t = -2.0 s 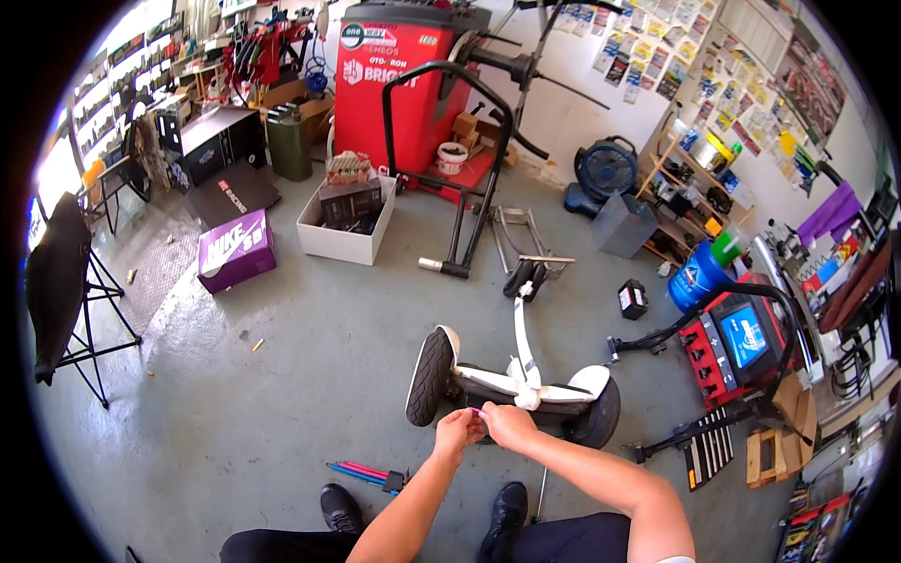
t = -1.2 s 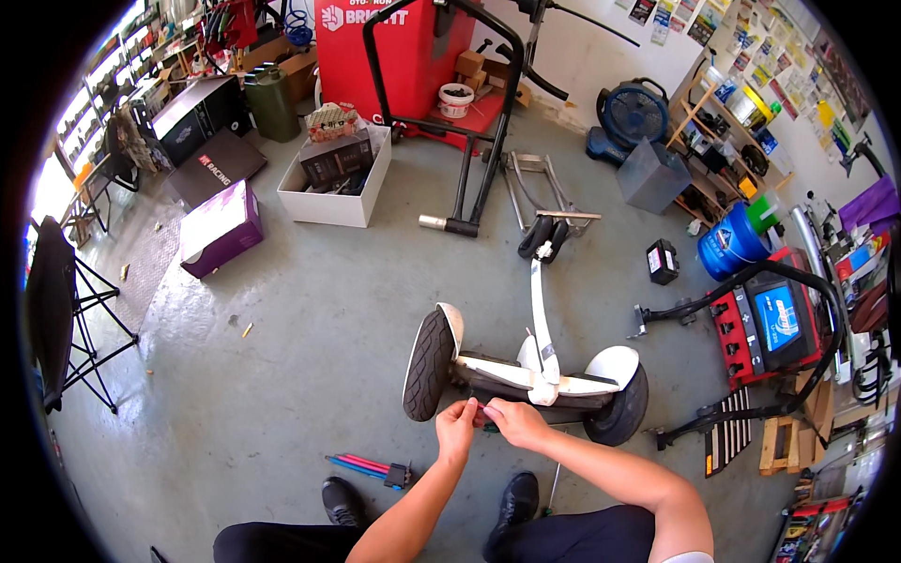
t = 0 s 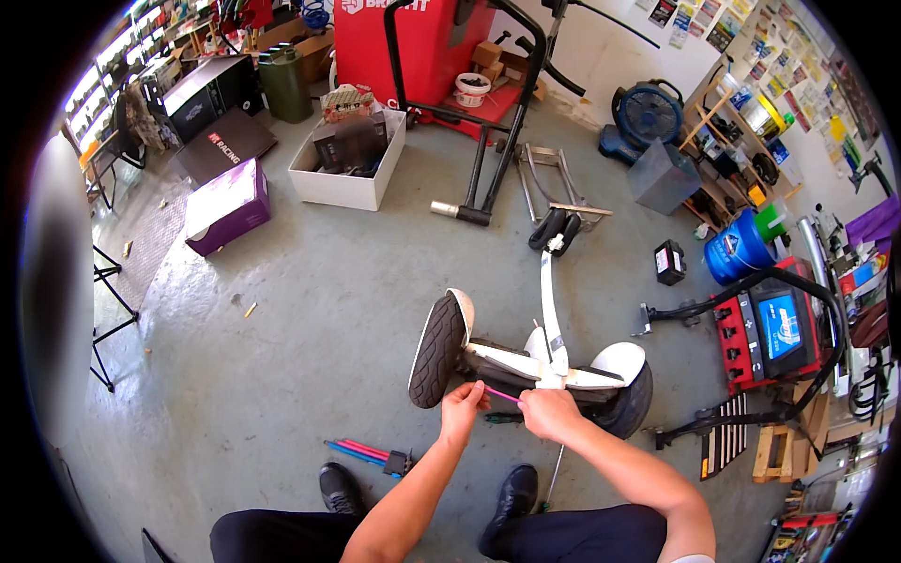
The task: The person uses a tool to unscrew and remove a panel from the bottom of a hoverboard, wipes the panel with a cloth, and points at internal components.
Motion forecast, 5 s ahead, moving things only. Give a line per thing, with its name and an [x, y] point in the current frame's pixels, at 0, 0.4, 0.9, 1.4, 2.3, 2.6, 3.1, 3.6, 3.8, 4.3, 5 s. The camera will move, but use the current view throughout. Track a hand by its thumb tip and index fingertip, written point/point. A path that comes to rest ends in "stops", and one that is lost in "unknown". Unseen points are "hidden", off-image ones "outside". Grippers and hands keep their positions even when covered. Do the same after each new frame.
pink hex key: [504, 396] [505, 393] [503, 391] [509, 395] [510, 388] [508, 388] [448, 369] [478, 406] stops
left hand: [481, 382]/[486, 390] [478, 382]/[487, 392] [477, 378]/[486, 389] [482, 386]/[493, 391] [486, 381]/[493, 390] [484, 380]/[492, 391] [477, 381]/[474, 372] [478, 426]/[475, 428] [475, 432]/[472, 436] [470, 426]/[466, 428] [460, 421]/[470, 426]
right hand: [522, 405]/[530, 407] [524, 400]/[533, 403] [520, 397]/[532, 404] [527, 400]/[539, 405] [530, 394]/[544, 399] [530, 390]/[544, 397] [458, 380]/[460, 371] [475, 403]/[475, 412] [472, 403]/[470, 413] [470, 392]/[465, 404] [469, 396]/[468, 407]

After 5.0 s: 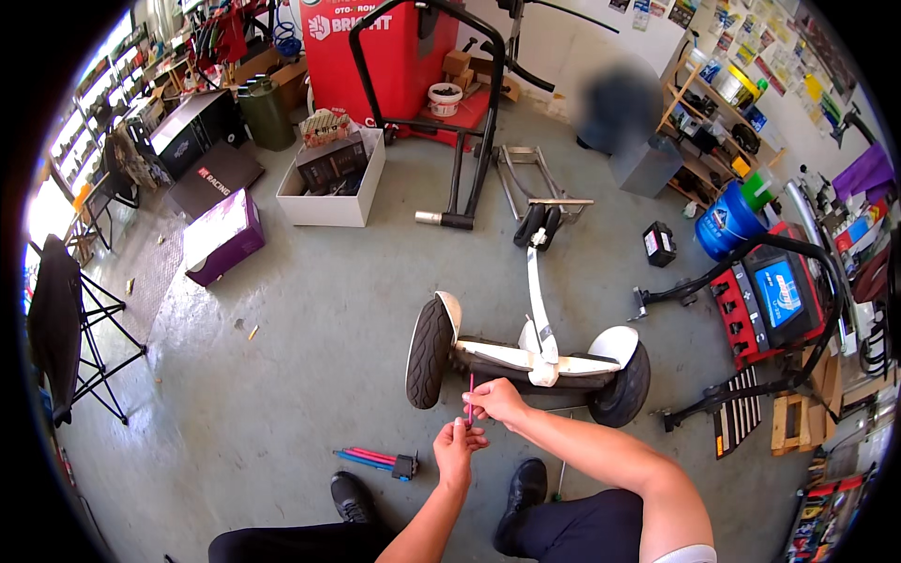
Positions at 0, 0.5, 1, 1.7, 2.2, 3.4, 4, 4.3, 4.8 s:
left hand: [458, 419]/[469, 423] [447, 418]/[460, 425] [469, 415]/[470, 420] stops

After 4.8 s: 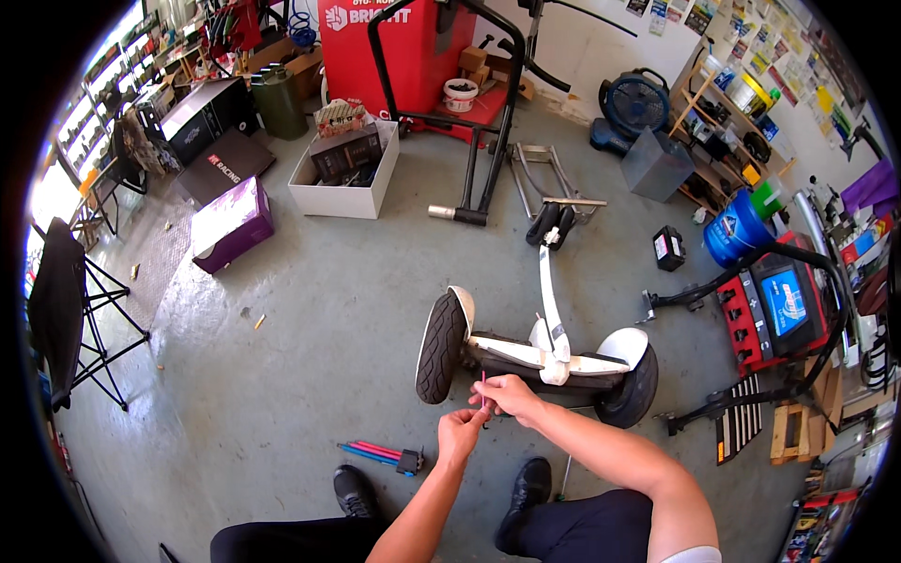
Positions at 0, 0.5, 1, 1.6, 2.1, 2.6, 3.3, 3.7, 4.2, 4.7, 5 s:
pink hex key: [484, 397] [482, 397] [481, 397] [481, 398] [485, 399] [531, 415] [621, 397] [620, 396] [619, 395] [585, 394] [564, 393]
left hand: [486, 410]/[486, 417] [485, 409]/[486, 416] [484, 407]/[486, 414] [485, 408]/[484, 411] [487, 413]/[489, 417] [518, 429]/[516, 422] [593, 407]/[598, 411] [594, 399]/[601, 401] [594, 396]/[601, 398] [600, 421]/[605, 402] [578, 420]/[579, 403]
right hand: [476, 385]/[476, 396] [475, 387]/[480, 396] [475, 384]/[475, 396] [472, 385]/[475, 399] [473, 388]/[482, 399] [534, 399]/[532, 407] [634, 388]/[630, 391] [634, 388]/[629, 391] [629, 390]/[628, 389] [591, 394]/[594, 386] [577, 398]/[578, 387]

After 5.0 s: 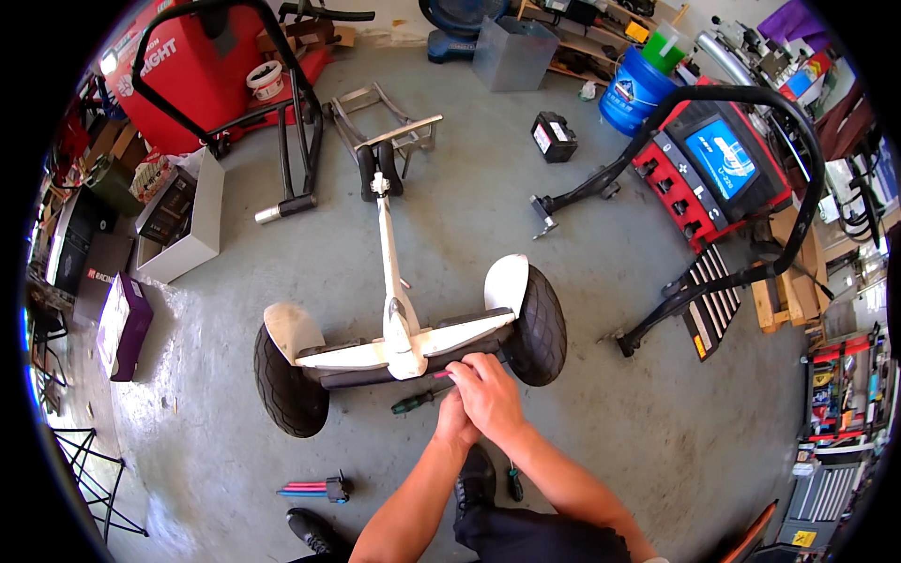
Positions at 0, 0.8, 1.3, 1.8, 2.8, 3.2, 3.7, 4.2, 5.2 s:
pink hex key: [452, 372] [501, 379] stops
left hand: [489, 391]/[487, 369] [504, 405]/[508, 405] [507, 398]/[506, 402] [505, 384]/[507, 388] [508, 375]/[509, 381] stops
right hand: [459, 381]/[455, 368] [502, 369]/[496, 367] [524, 401]/[504, 413] [509, 406]/[507, 409] [517, 394]/[501, 399] stops

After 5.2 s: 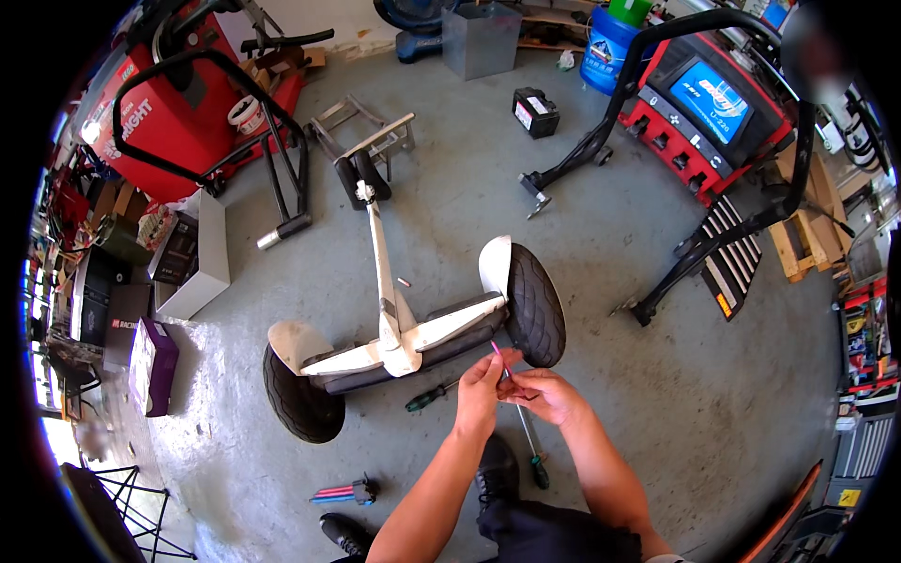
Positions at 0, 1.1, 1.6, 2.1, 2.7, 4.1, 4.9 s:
pink hex key: [505, 367] [504, 366] [504, 365] [504, 366] [508, 365] [362, 414] [357, 415]
left hand: [501, 356]/[509, 358] [505, 355]/[511, 363] [505, 354]/[511, 361] [507, 356]/[511, 364] [504, 355]/[514, 363] [364, 429]/[359, 412] [362, 431]/[354, 413]
right hand: [519, 377]/[502, 381] [519, 375]/[502, 381] [517, 381]/[501, 386] [517, 382]/[503, 391] [517, 378]/[505, 384] [363, 427]/[364, 429] [362, 424]/[358, 425]

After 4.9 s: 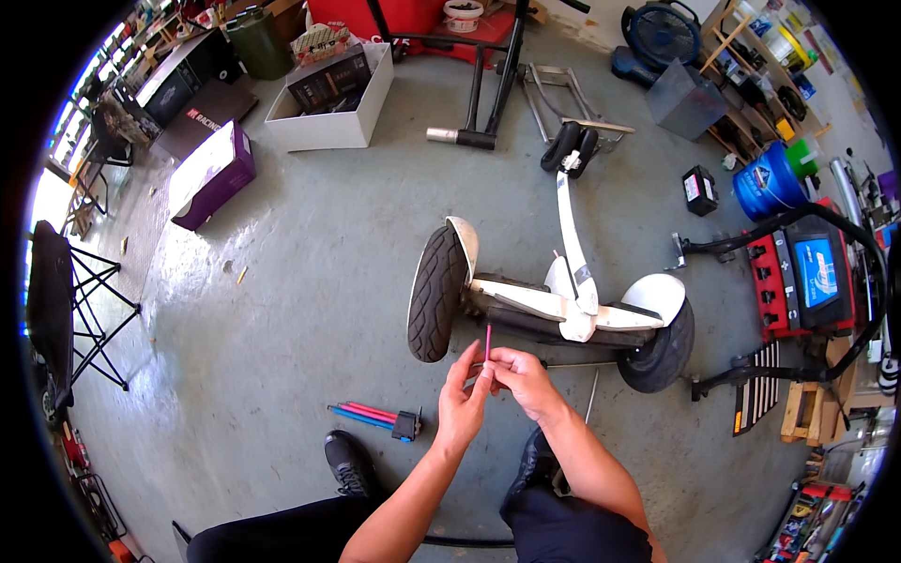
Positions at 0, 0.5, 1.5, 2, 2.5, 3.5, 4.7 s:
pink hex key: [487, 352] [509, 371] [504, 342] [506, 342] [509, 342] hidden [472, 364]
left hand: [487, 370]/[480, 348] [473, 371]/[480, 374] [486, 334]/[489, 335] [481, 335]/[483, 335] [481, 333]/[483, 335] [459, 347]/[473, 343] [469, 377]/[467, 379]
right hand: [488, 363]/[478, 362] [499, 372]/[497, 368] [523, 345]/[520, 346] [532, 346]/[522, 349] [535, 347]/[523, 350] [465, 354]/[467, 340] [473, 353]/[470, 357]

